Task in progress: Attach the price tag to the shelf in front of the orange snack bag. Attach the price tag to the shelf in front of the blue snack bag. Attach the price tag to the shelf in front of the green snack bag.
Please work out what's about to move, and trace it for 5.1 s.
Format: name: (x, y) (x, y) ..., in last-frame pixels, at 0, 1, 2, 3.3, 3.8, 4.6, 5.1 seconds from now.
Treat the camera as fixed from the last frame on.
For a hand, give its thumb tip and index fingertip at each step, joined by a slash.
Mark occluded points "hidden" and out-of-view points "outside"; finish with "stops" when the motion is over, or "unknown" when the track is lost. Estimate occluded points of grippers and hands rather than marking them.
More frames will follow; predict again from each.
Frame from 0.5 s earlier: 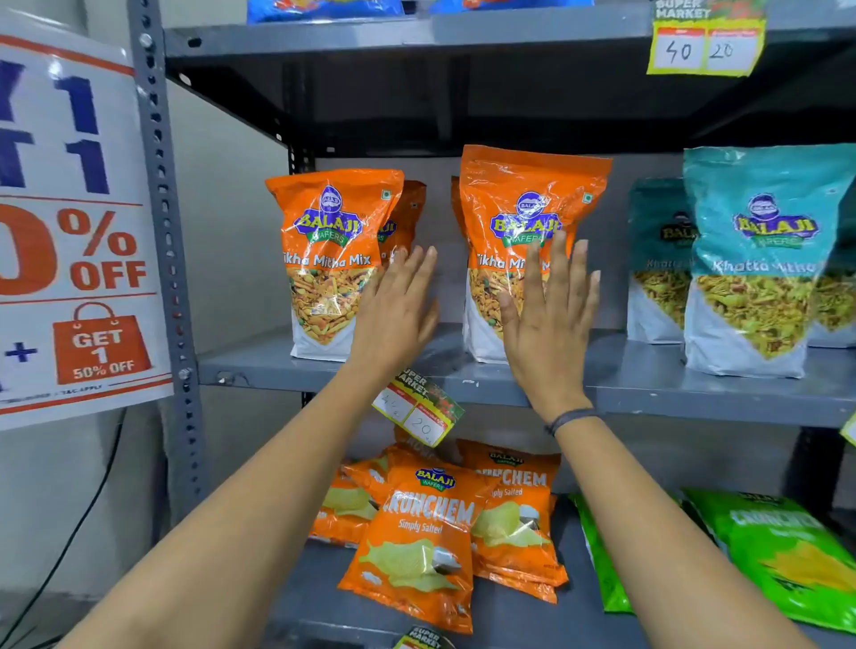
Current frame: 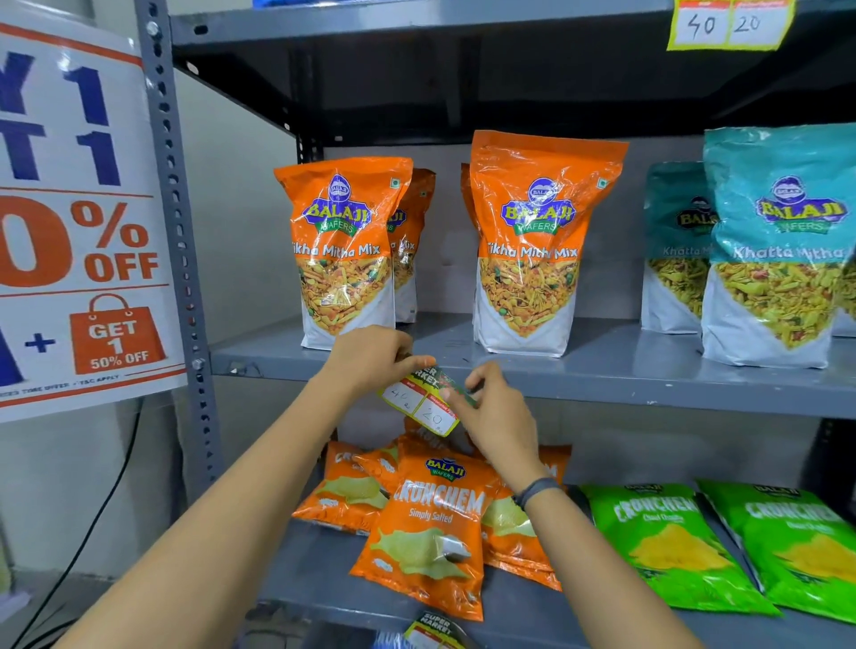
left hand: (433, 354)/(394, 364) (416, 370)/(398, 379) (673, 395)/(654, 406) outside outside outside outside
right hand: (446, 385)/(469, 387) (447, 370)/(463, 381) (724, 364)/(727, 371) outside outside outside outside

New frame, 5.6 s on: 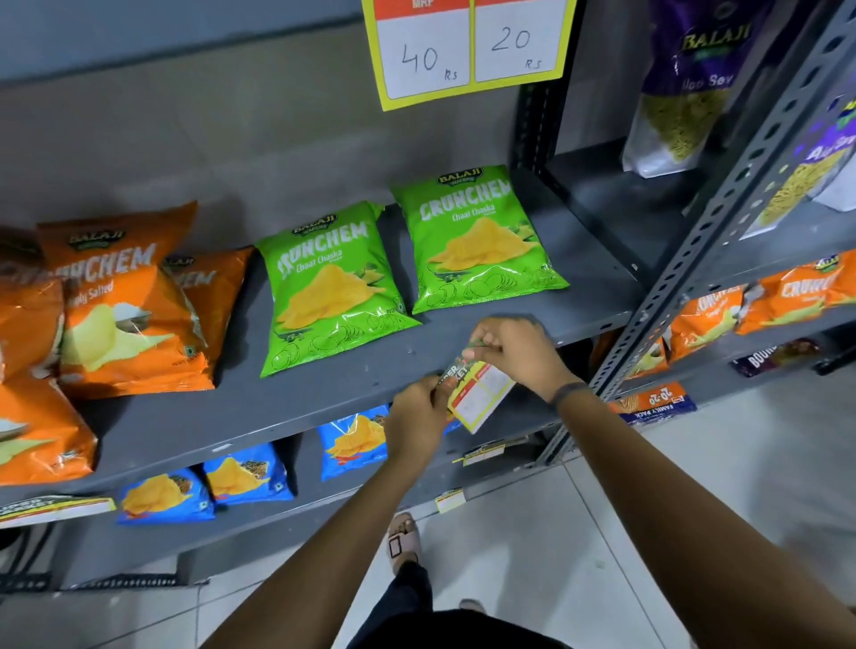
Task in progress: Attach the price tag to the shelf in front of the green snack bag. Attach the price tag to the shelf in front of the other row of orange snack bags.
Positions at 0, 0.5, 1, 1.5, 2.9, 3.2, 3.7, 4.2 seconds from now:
yellow-bordered price tag: (475, 391) (474, 398) (471, 384) (447, 393) (411, 410) stops
yellow-bordered price tag: (53, 508) (53, 508) (53, 508) (53, 508) (47, 551) (53, 530) (50, 513) (46, 521)
left hand: (449, 375)/(444, 398) (442, 389)/(429, 398) (457, 368)/(429, 387) (394, 375)/(373, 397) (3, 537)/outside (25, 521)/(9, 526) (9, 507)/outside (42, 499)/outside
right hand: (462, 355)/(474, 350) (493, 387)/(504, 382) (483, 369)/(497, 368) (452, 380)/(462, 374) (79, 527)/(100, 522) (114, 556)/(93, 548) (68, 492)/(97, 492) (72, 500)/(108, 501)

